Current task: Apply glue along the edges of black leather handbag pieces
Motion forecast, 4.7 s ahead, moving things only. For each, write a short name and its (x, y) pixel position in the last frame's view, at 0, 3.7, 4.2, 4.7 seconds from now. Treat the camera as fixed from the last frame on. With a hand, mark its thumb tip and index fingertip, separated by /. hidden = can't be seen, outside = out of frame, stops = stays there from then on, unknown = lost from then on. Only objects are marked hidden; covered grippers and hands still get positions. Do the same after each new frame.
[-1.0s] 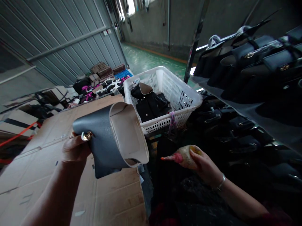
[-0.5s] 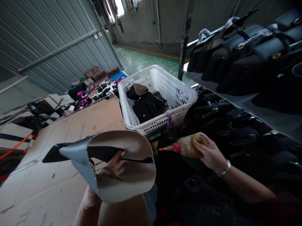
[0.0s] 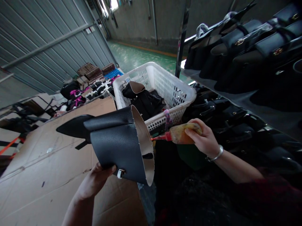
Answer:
black leather handbag: (118, 144) hidden (122, 183) (119, 165)
glue bottle with red nozzle: (182, 134) hidden (209, 159) (193, 155)

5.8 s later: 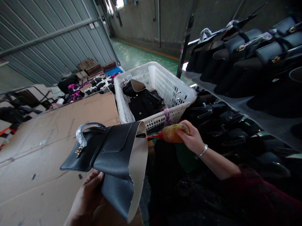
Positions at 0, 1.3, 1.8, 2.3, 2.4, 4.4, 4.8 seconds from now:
black leather handbag: (113, 162) hidden hidden (116, 162) (116, 162) (120, 160) (122, 157)
glue bottle with red nozzle: (173, 133) (175, 136) (170, 137) (173, 135) (172, 136) (173, 165) (184, 171)
right hand: (175, 130)/(178, 130) (177, 132)/(181, 132) (174, 133)/(179, 135) (175, 131)/(179, 132) (174, 132)/(178, 133) (175, 159)/(178, 159) (181, 166)/(175, 168)

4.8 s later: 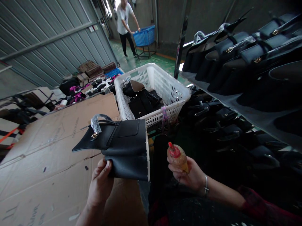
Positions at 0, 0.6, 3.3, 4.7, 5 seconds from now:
black leather handbag: (124, 148) (127, 150) (116, 153) (118, 152) (118, 152)
glue bottle with red nozzle: (178, 159) (162, 163) (161, 128) (167, 141) (171, 149)
left hand: (113, 162)/(112, 162) (115, 141)/(120, 140) (99, 167)/(99, 164) (98, 166)/(100, 159) unknown
right hand: (176, 155)/(171, 158) (161, 156)/(151, 159) (162, 124)/(166, 125) (168, 136)/(172, 137) (171, 142)/(174, 142)

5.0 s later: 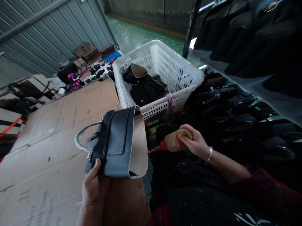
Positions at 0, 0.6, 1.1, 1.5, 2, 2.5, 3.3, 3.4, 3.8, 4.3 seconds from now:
black leather handbag: (118, 143) (119, 142) (121, 145) (121, 148) (121, 146) (112, 148) (111, 159) (111, 159) (111, 158) (111, 157)
glue bottle with red nozzle: (175, 141) (174, 146) (172, 160) (160, 164) (161, 157) (187, 137) (165, 129) (164, 128) (161, 130) (166, 139)
right hand: (176, 135)/(180, 134) (175, 141)/(179, 141) (169, 153)/(162, 156) (156, 156)/(152, 165) (160, 147)/(152, 150) (192, 130)/(187, 129) (167, 123)/(170, 124) (165, 123)/(169, 124) (160, 126)/(164, 125) (165, 133)/(169, 133)

